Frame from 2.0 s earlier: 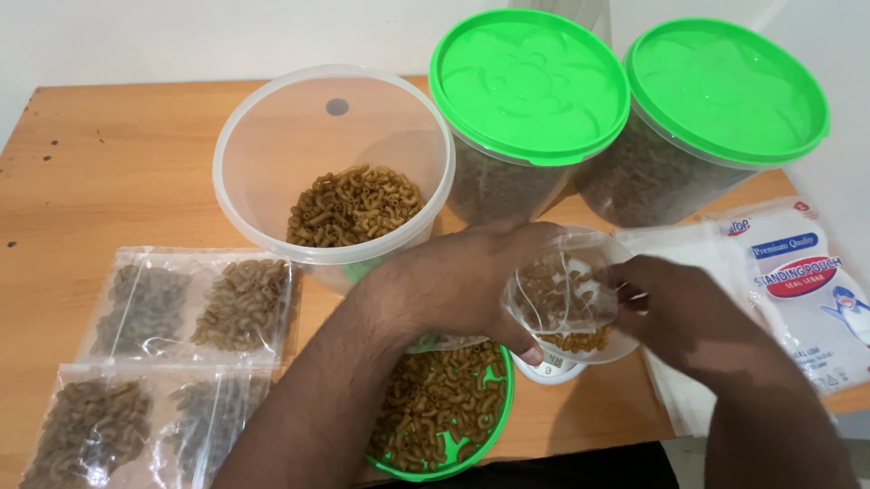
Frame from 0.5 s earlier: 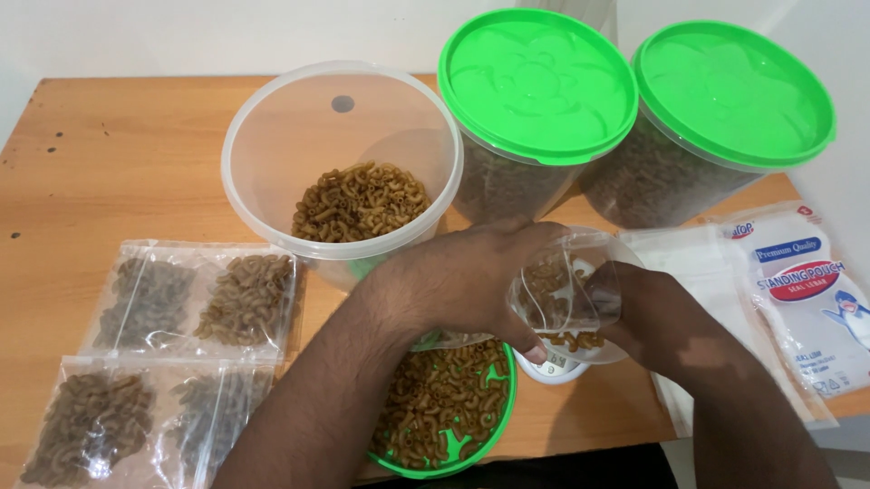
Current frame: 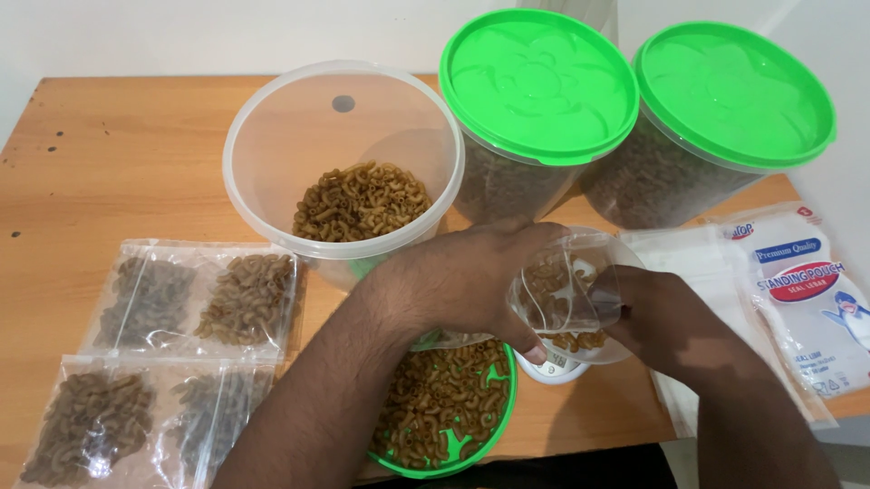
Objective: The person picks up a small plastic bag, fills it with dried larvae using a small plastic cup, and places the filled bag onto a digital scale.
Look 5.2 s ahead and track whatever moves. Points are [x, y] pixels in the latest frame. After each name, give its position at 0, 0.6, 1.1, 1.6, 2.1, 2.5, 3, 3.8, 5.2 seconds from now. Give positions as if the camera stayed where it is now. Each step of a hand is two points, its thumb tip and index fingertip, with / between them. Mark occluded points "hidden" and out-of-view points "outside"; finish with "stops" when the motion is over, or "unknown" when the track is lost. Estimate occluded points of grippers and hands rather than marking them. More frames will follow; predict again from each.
right hand: [586, 317]/[588, 315] [568, 337]/[549, 312] [654, 266]/[666, 247] [619, 299]/[624, 282] [566, 340]/[565, 320] [565, 346]/[553, 303] [587, 313]/[578, 306] [611, 282]/[612, 268] [590, 316]/[582, 305]

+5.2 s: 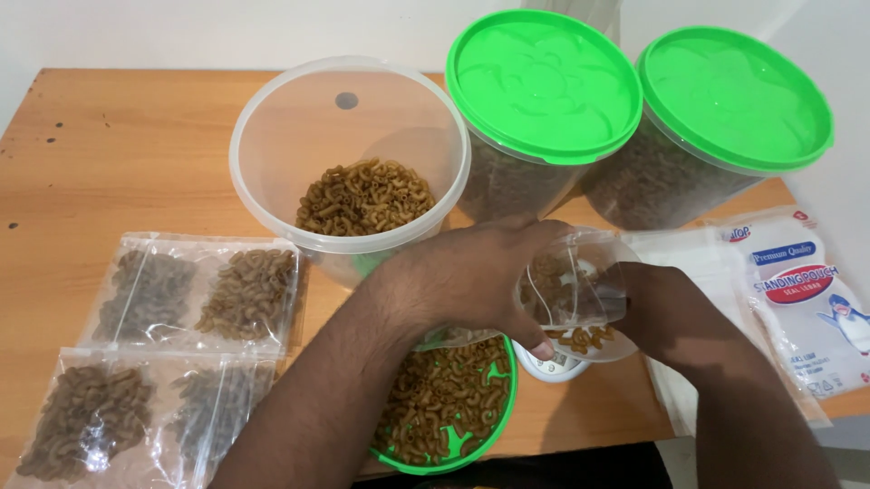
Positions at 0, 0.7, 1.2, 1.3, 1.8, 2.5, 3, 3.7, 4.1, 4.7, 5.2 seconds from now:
right hand: [591, 315]/[584, 305] [649, 281]/[655, 259] [641, 279]/[650, 256] [656, 261]/[665, 247] [550, 328]/[536, 271] [587, 306]/[572, 296] [608, 305]/[593, 292] [619, 303]/[616, 285] [617, 295]/[621, 274] [558, 345]/[550, 296] [563, 336]/[555, 300]

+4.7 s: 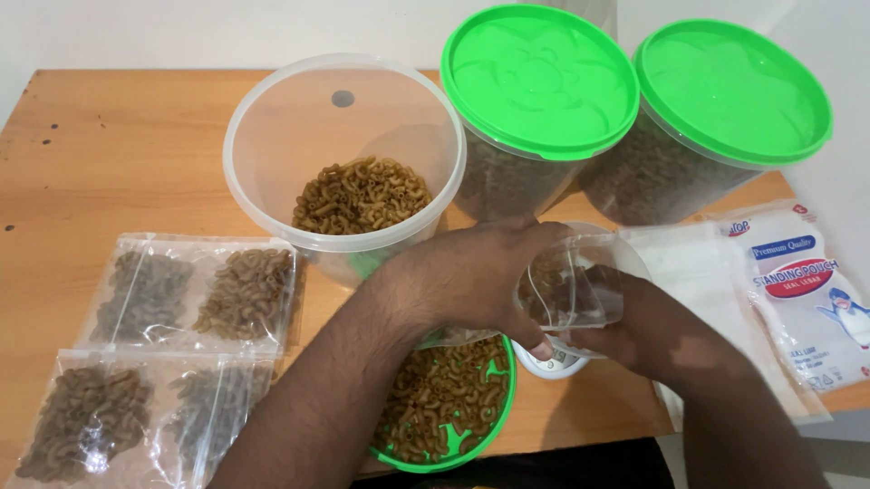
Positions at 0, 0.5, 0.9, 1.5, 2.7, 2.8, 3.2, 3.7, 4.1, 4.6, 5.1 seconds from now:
right hand: [557, 341]/[549, 292] [563, 332]/[554, 296] [587, 319]/[572, 305] [634, 298]/[606, 279] [653, 260]/[661, 247] [640, 267]/[646, 254] [556, 342]/[549, 297] [560, 343]/[548, 291] [572, 324]/[566, 303] [590, 334]/[587, 310] [643, 278]/[633, 264]

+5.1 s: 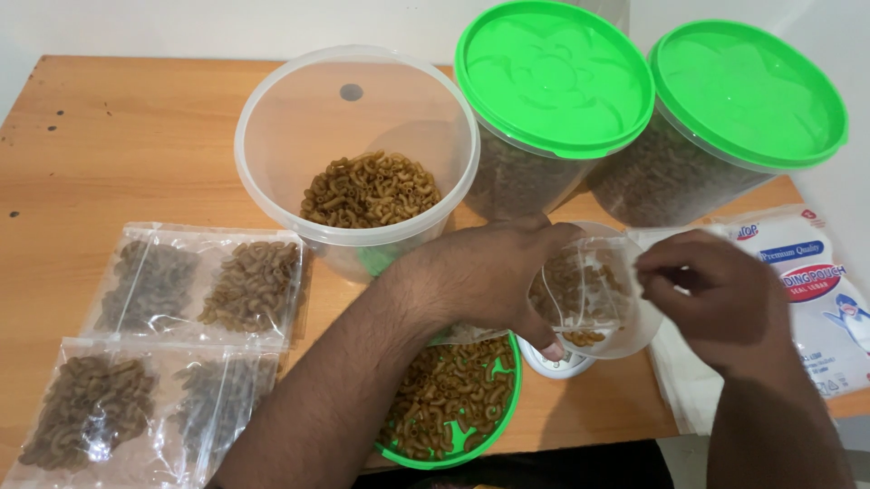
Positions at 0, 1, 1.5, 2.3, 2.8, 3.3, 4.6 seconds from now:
right hand: [650, 279]/[640, 264] [630, 287]/[628, 276] [565, 337]/[552, 272] [574, 333]/[569, 312] [611, 302]/[601, 302] [630, 298]/[632, 278] [548, 318]/[540, 281]

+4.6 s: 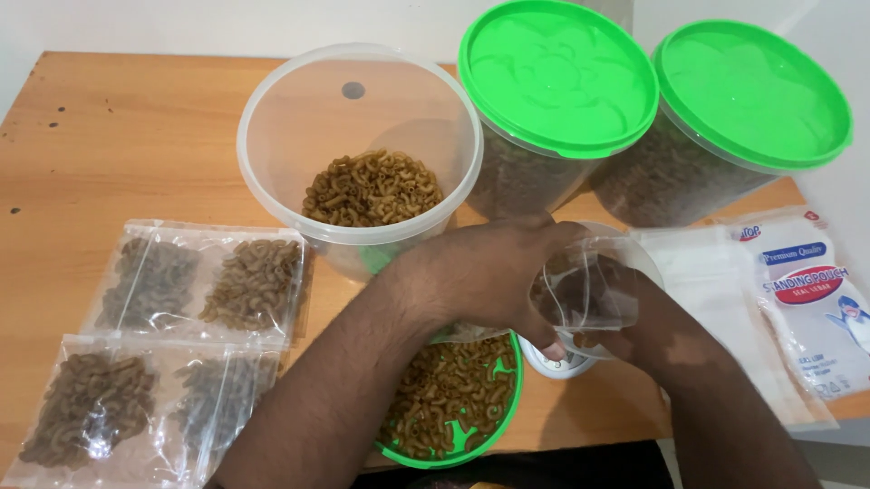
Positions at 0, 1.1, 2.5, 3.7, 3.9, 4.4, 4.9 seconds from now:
right hand: [549, 316]/[541, 279] [587, 316]/[574, 300] [580, 337]/[587, 299] [589, 324]/[588, 300] [595, 318]/[593, 304] [657, 275]/[662, 256] [647, 270]/[642, 251]

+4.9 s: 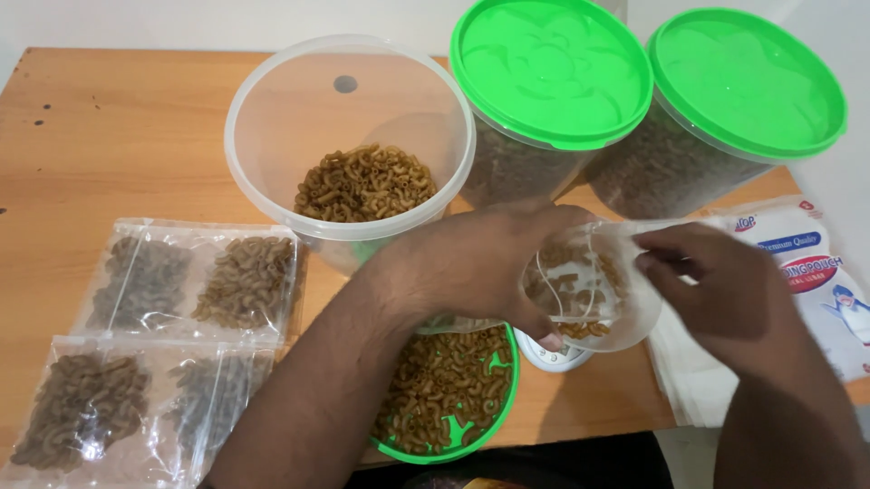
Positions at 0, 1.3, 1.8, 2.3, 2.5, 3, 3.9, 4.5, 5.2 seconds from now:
clear plastic zip pouch: [563, 278] [585, 284] [567, 295] [577, 295] [578, 298] [578, 301] [575, 302] [578, 318] [578, 313]
left hand: [541, 345]/[591, 234] [557, 363]/[615, 227] [571, 385]/[562, 231] [588, 379]/[573, 212] [596, 385]/[574, 218] [601, 392]/[564, 220] [596, 391]/[557, 218] [595, 415]/[563, 235] [603, 413]/[565, 231]
right hand: [643, 262]/[637, 244] [567, 286]/[543, 240] [633, 238]/[600, 243] [682, 259]/[686, 260] [662, 285]/[645, 291] [585, 305]/[551, 260] [549, 320]/[540, 307] [587, 300]/[598, 301] [663, 207]/[660, 197]

